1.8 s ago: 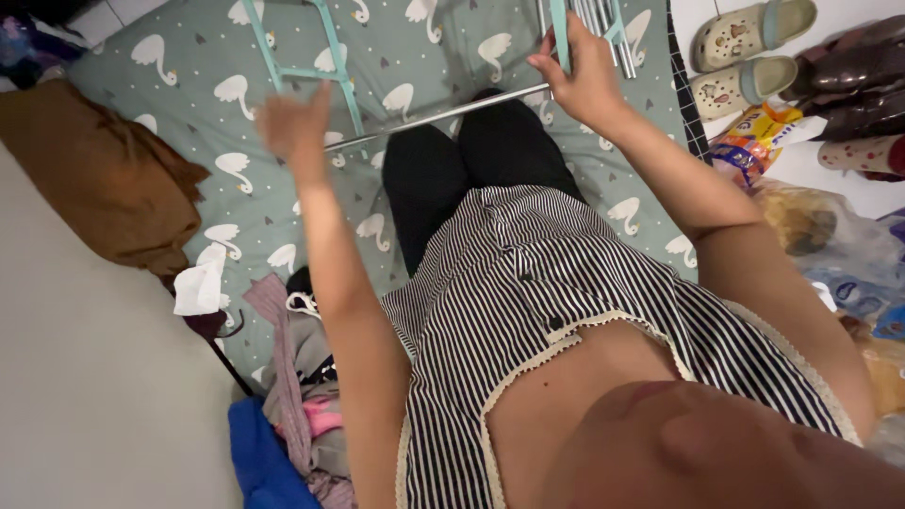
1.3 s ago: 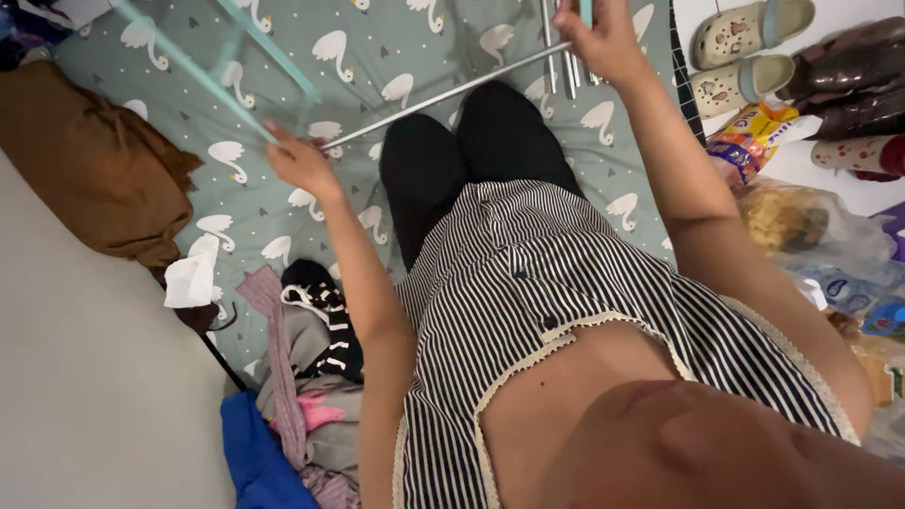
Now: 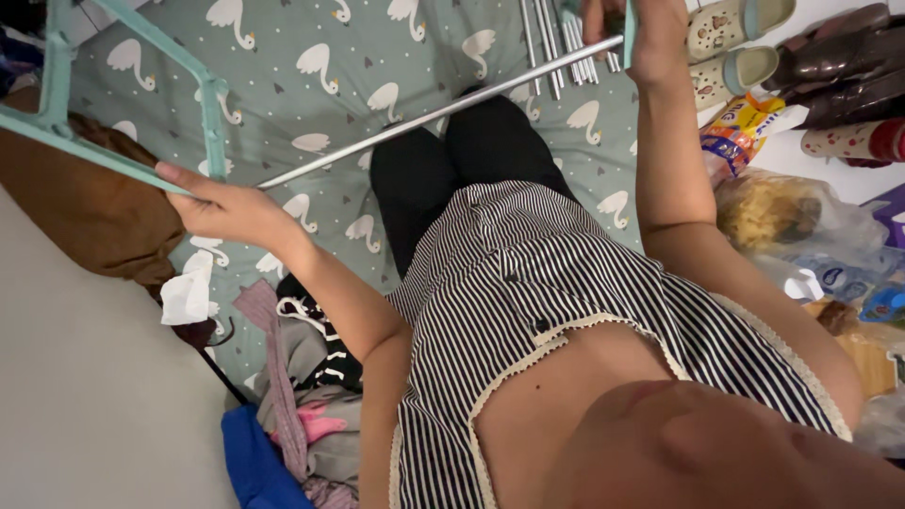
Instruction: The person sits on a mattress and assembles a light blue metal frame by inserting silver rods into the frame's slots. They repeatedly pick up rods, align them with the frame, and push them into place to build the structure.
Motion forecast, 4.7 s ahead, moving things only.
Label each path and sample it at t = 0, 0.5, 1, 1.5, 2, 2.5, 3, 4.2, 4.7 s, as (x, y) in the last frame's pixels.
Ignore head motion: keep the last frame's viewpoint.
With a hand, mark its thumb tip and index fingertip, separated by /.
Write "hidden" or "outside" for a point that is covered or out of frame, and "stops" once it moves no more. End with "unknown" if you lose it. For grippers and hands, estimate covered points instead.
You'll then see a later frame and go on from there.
light blue ladder-shaped side frame: (120, 71) (160, 44) (277, 47) (280, 45) (275, 48) (268, 59) (263, 62) (250, 66) (251, 63)
light blue ladder-shaped side frame: (626, 25) (587, 17) (567, 22) (539, 17) (552, 16) (551, 14) (557, 14) (583, 13) (525, 7)
left hand: (166, 171)/(214, 194) (205, 136)/(243, 156) (299, 127)/(298, 139) (475, 66)/(467, 63) (529, 54)/(518, 59) (534, 60)/(520, 74) (542, 58)/(527, 72) (538, 61)/(528, 74) (544, 66)/(530, 73)
right hand: outside/(608, 24) (590, 2)/(588, 27) (533, 56)/(563, 41) (515, 54)/(535, 43) outside/(560, 12) outside/(567, 18) outside/(585, 29) outside/(577, 13) (552, 12)/(547, 29)

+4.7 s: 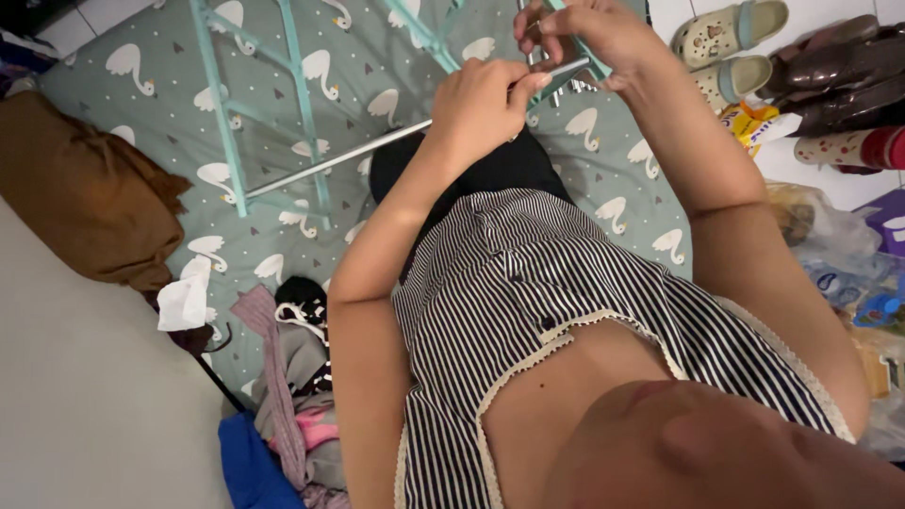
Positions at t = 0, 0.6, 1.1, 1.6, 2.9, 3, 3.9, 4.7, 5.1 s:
light blue ladder-shaped side frame: (254, 71) (257, 82) (255, 89) (264, 88) (260, 81) (269, 73) (290, 70) (334, 73) (328, 69)
light blue ladder-shaped side frame: (523, 21) (574, 32) (548, 25) (569, 32) (576, 41) (577, 42) (568, 39) (558, 41) (584, 39)
silver metal rod: (417, 127) (420, 137) (417, 139) (420, 137) (417, 143) (417, 133) (423, 139) (432, 147) (440, 163)
left hand: (542, 77)/(528, 85) (544, 76)/(524, 95) (541, 84)/(528, 99) (542, 80)/(533, 92) (552, 105)/(532, 115) (549, 100)/(524, 109) (542, 102)/(526, 108) (544, 126)/(503, 144) (556, 154)/(513, 167)
right hand: (550, 26)/(545, 42) (570, 4)/(584, 35) (571, 4)/(584, 44) outside/(578, 38) (598, 12)/(583, 70) (598, 7)/(579, 64) (594, 5)/(573, 69) (580, 36)/(571, 89) (608, 75)/(589, 120)

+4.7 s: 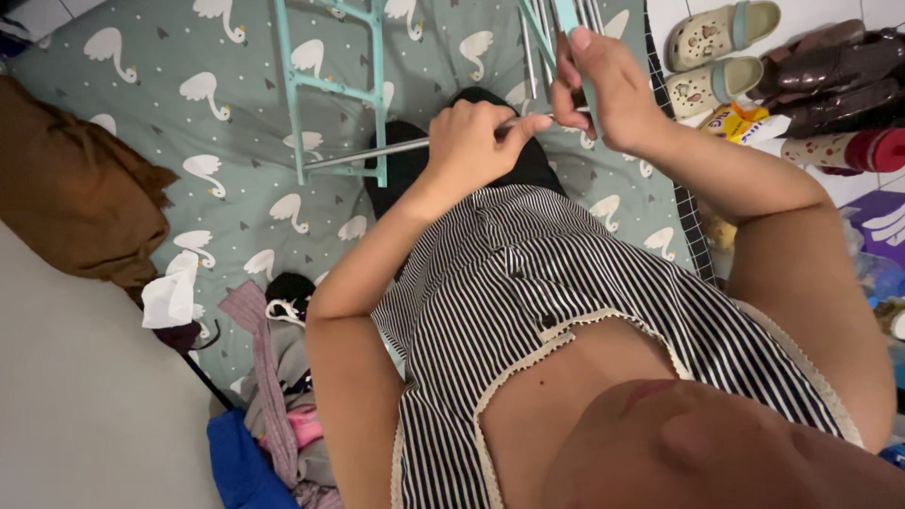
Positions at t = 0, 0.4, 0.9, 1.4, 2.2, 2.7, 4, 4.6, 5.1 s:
light blue ladder-shaped side frame: (332, 64) (327, 59) (319, 54) (305, 62) (316, 64) (223, 81) (186, 67) (164, 105) (169, 114)
light blue ladder-shaped side frame: (563, 35) (593, 33) (588, 44) (595, 42) (539, 36) (474, 72) (571, 8) (541, 21) (480, 28)
silver metal rod: (431, 141) (439, 158) (421, 130) (427, 145) (430, 130) (425, 116) (412, 74) stops
left hand: (546, 122)/(504, 140) (557, 151)/(514, 163) (538, 121)/(499, 131) (554, 133)/(503, 138) (306, 101)/(282, 113) (229, 99)/(251, 125) (304, 125)/(286, 125) (312, 128)/(310, 130) (311, 126)/(312, 137)
right hand: (586, 30)/(575, 84) (613, 71)/(592, 116) (563, 60)/(563, 107) (563, 59)/(577, 101) (516, 26)/(526, 36) (550, 4)/(548, 30) (510, 4)/(507, 2) (505, 2)/(502, 10) (500, 4)/(500, 11)

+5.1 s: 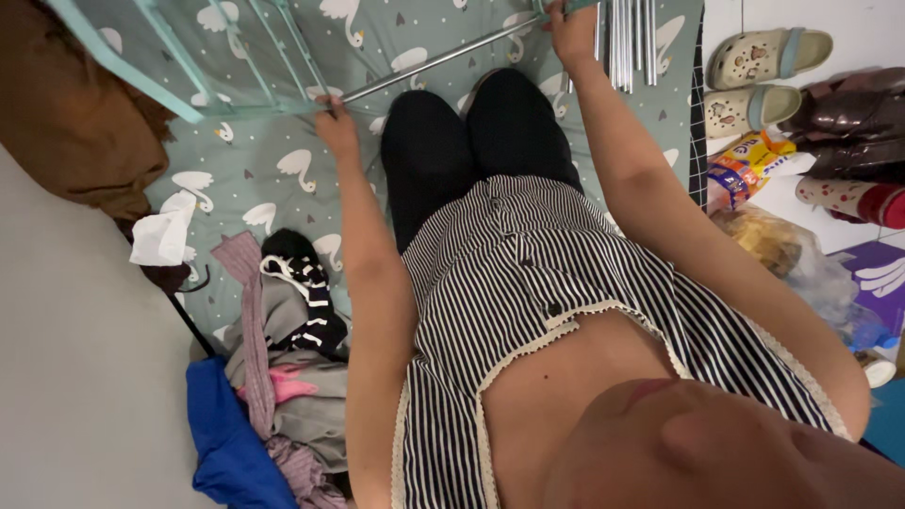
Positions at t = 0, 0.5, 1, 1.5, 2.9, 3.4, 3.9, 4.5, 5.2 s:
light blue ladder-shaped side frame: (191, 49) (201, 55) (202, 56) (179, 45) (192, 55) (179, 72) (177, 86) outside (375, 26)
light blue ladder-shaped side frame: (583, 6) outside (646, 0) (691, 7) (691, 7) (691, 7) (691, 7) outside (646, 100)
silver metal rod: (444, 58) (442, 60) (447, 59) (446, 62) (427, 64) (433, 62) (433, 62) (461, 81) (471, 117)
silver metal rod: hidden hidden hidden hidden outside outside outside outside (568, 46)
left hand: (335, 88)/(335, 99) (321, 82)/(333, 93) (323, 78)/(329, 82) (322, 80)/(330, 86) (315, 80)/(346, 95) (340, 53)/(302, 42) (368, 102)/(349, 97) (339, 71)/(346, 81) (376, 56)/(367, 56)
right hand: outside/(549, 3) (552, 4)/(550, 10) (551, 13)/(557, 3) (571, 19)/(588, 8) (514, 32)/(512, 2) outside outside outside (563, 74)/(576, 64)

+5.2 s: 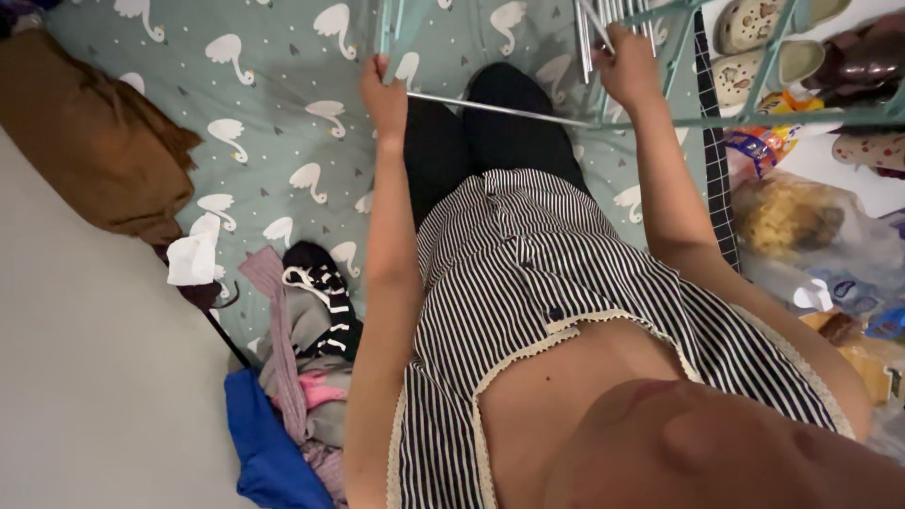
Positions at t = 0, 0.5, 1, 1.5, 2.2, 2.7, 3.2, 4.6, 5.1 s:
light blue ladder-shaped side frame: (396, 28) (376, 25) (366, 25) (387, 21) (404, 22) (403, 29) (403, 35) (398, 48) (594, 37)
light blue ladder-shaped side frame: (742, 78) (791, 114) (806, 100) (821, 123) (818, 116) (800, 109) (778, 99) (741, 103) (737, 120)
silver metal rod: (498, 109) (513, 115) (535, 108) (542, 119) (538, 118) (529, 125) (496, 145) (476, 139) (477, 125)
silver metal rod: (595, 24) (556, 64) (573, 52) (582, 52) (588, 43) (569, 43) (533, 78) (533, 58) (508, 69)
left hand: (399, 59)/(389, 60) (391, 41)/(400, 45) (400, 36)/(416, 43) (410, 34)/(425, 43) (414, 35)/(414, 9) (418, 49)/(411, 34) (412, 85)/(388, 51) (374, 53)/(383, 62) (365, 36)/(380, 49)
right hand: (592, 53)/(605, 41) (570, 80)/(558, 61) (586, 65)/(578, 44) (604, 60)/(589, 46) (610, 55)/(586, 39) (573, 48)/(573, 38) (531, 86)/(513, 71) (532, 71)/(507, 51) (520, 75)/(508, 67)

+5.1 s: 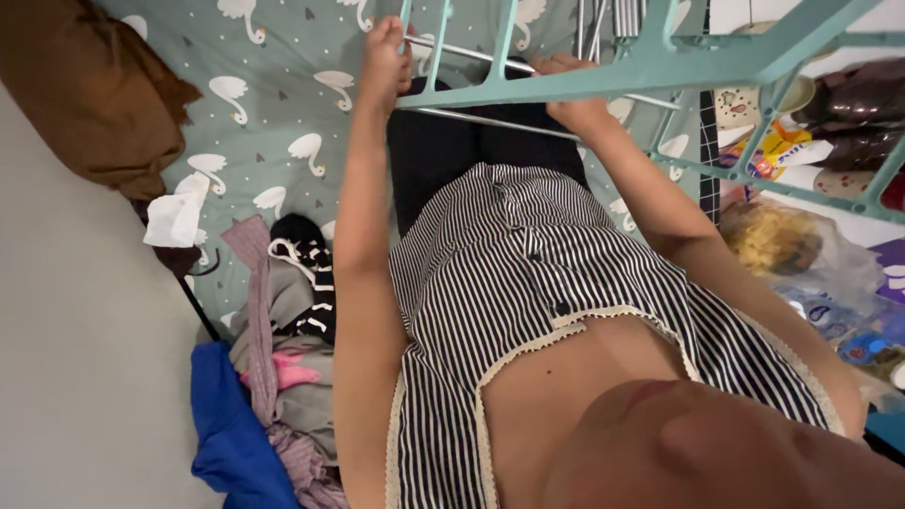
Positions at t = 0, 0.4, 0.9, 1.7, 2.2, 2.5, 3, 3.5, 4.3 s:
light blue ladder-shaped side frame: (622, 49) (630, 83) (646, 66) (610, 40) (472, 39) (481, 45) (405, 44) (380, 35) (234, 15)
light blue ladder-shaped side frame: (778, 120) (758, 116) (761, 78) (753, 69) (760, 48) (753, 59) (691, 71) (669, 71) (740, 68)
silver metal rod: (495, 123) (490, 126) (492, 122) (495, 116) (502, 115) (498, 119) (497, 128) (510, 126) (530, 114)
silver metal rod: (534, 69) (528, 70) (532, 73) (535, 61) (549, 40) (543, 59) (510, 64) (511, 64) (509, 45)
left hand: (397, 19)/(409, 34) (403, 27)/(419, 42) (411, 30)/(428, 47) (406, 36)/(425, 48) (396, 47)/(414, 56) (392, 50)/(411, 62) (397, 69)/(408, 87) (394, 82)/(398, 97) (377, 62)/(381, 87)
right hand: (545, 77)/(534, 68) (541, 79)/(540, 70) (530, 76)/(539, 78) (527, 65)/(552, 67) (542, 51)/(563, 45) (538, 62)/(545, 54) (534, 63)/(547, 44) (689, 71)/(681, 74) (693, 6)/(681, 33)

